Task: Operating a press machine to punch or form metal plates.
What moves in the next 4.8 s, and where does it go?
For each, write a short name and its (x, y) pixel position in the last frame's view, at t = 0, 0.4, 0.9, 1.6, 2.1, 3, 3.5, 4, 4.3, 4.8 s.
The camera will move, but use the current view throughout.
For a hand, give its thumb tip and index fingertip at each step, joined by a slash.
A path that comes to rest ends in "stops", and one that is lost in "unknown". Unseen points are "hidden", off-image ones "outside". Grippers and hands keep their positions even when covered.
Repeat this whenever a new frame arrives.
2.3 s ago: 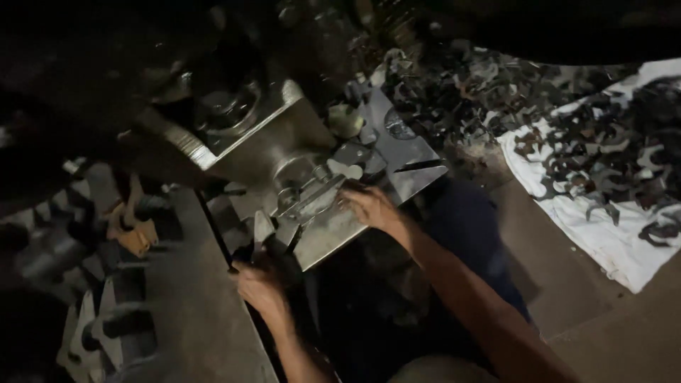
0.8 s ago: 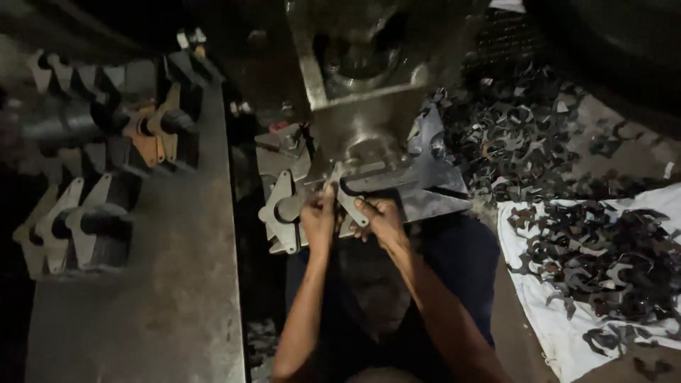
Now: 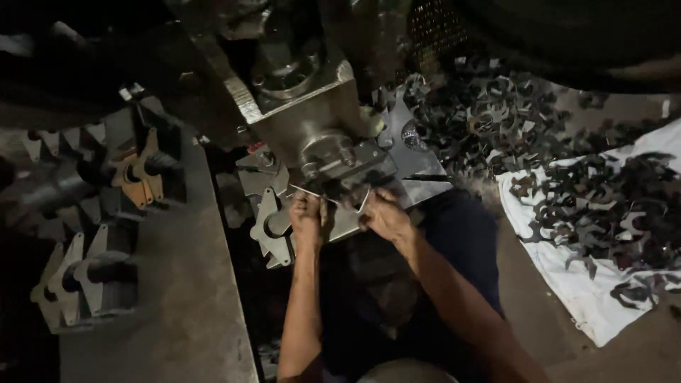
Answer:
grey notched metal plate: (332, 202) (361, 176) (358, 178) (372, 150) hidden hidden hidden hidden hidden hidden
grey notched metal plate: (260, 229) (260, 229) (270, 231) (305, 225) (327, 207) (334, 198) (361, 188) (366, 177) (361, 173) hidden
grey notched metal plate: hidden hidden hidden (256, 235) (256, 235) (256, 235) (256, 235) (270, 225) (263, 231) (265, 246)
left hand: (317, 197)/(323, 198) (325, 223)/(325, 216) (272, 234)/(259, 252) (306, 232)/(304, 237) (318, 194)/(320, 209) (320, 206)/(315, 193) (332, 226)/(334, 218) (260, 237)/(257, 250) (262, 243)/(253, 256) (265, 244)/(249, 249)
right hand: (367, 191)/(351, 190) (365, 206)/(355, 195) (363, 209)/(355, 197) (373, 180)/(368, 169) (355, 203)/(349, 215) (355, 193)/(345, 195) (348, 216)/(343, 216) (357, 204)/(347, 197) (361, 196)/(364, 172) (421, 152)/(405, 158)

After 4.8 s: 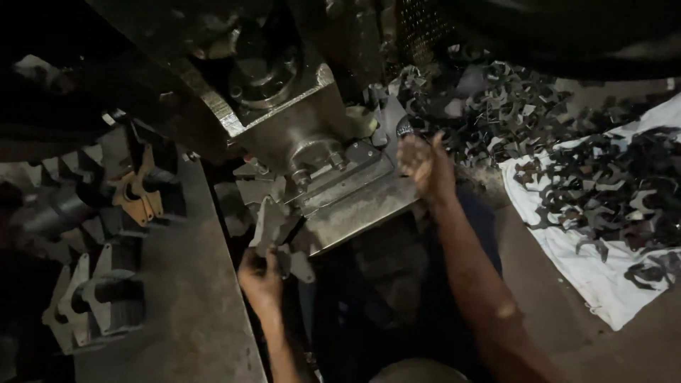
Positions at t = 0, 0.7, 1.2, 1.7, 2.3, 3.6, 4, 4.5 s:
grey notched metal plate: (275, 247) (324, 202) (347, 208) (340, 208) (362, 167) hidden hidden hidden
grey notched metal plate: (260, 234) (260, 234) (260, 234) (260, 234) (277, 223) (325, 206) (322, 207) (333, 200)
left hand: (275, 245)/(260, 252) (323, 207)/(323, 212) (341, 228)/(327, 218) (317, 206)/(319, 210) (269, 243)/(258, 245) (316, 194)/(320, 207) (337, 242)/(324, 237) (313, 196)/(313, 196)
right hand: (422, 143)/(407, 151) (344, 202)/(343, 215) (357, 189)/(347, 211) (371, 194)/(359, 194) (358, 203)/(353, 193) (345, 206)/(343, 214) (341, 195)/(337, 200) (362, 181)/(351, 176)

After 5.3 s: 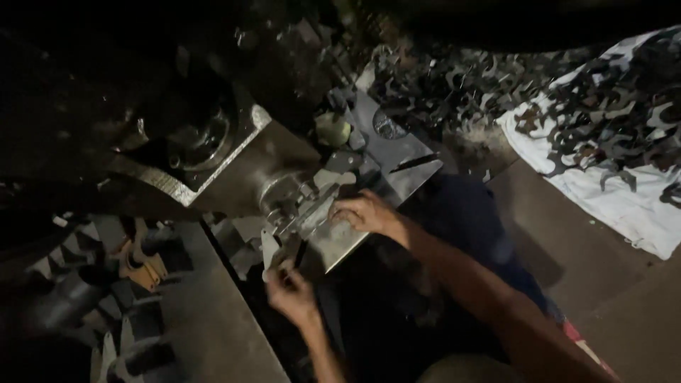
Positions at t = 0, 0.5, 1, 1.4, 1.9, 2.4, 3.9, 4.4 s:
grey notched metal plate: (269, 259) (264, 248) (257, 240) (266, 253) (266, 248) (258, 247) (315, 209) (314, 199)
left hand: (287, 259)/(282, 254) (266, 261)/(262, 280) (255, 261)/(252, 266) (264, 257)/(247, 275) (257, 255)/(254, 267) (256, 257)/(250, 261) (314, 228)/(310, 224) (302, 214)/(291, 204)
right hand: (344, 211)/(331, 213) (329, 201)/(329, 172) (342, 188)/(336, 177) (357, 160)/(349, 171) (322, 232)/(322, 234) (322, 231)/(324, 242) (315, 206)/(319, 216) (328, 184)/(321, 195)

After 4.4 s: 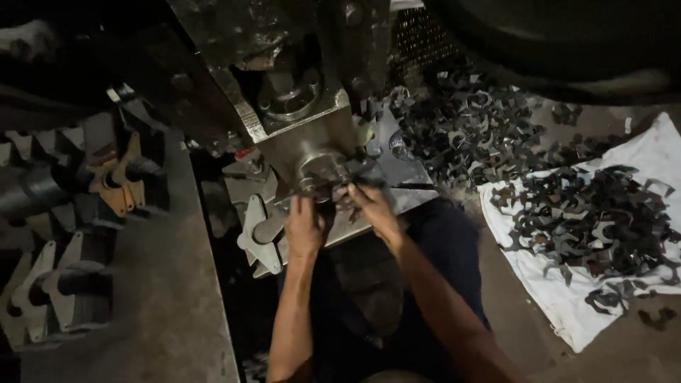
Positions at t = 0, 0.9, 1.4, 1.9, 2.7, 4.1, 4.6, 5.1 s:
grey notched metal plate: (325, 196) (346, 175) (350, 165) hidden hidden hidden hidden hidden
grey notched metal plate: (248, 238) (248, 238) (248, 235) (250, 236) (316, 204) (347, 186) (345, 174) (339, 177)
left hand: (314, 206)/(307, 192) (256, 241)/(242, 251) (244, 236)/(235, 248) (253, 238)/(232, 243) (313, 222)/(308, 221) (306, 231)/(302, 221) (253, 241)/(241, 259) (250, 234)/(237, 247)
right hand: (350, 186)/(337, 194) (345, 205)/(339, 197) (353, 190)/(347, 173) (407, 157)/(383, 163) (333, 207)/(336, 225) (346, 215)/(339, 209) (351, 205)/(341, 199) (334, 191)/(338, 168)

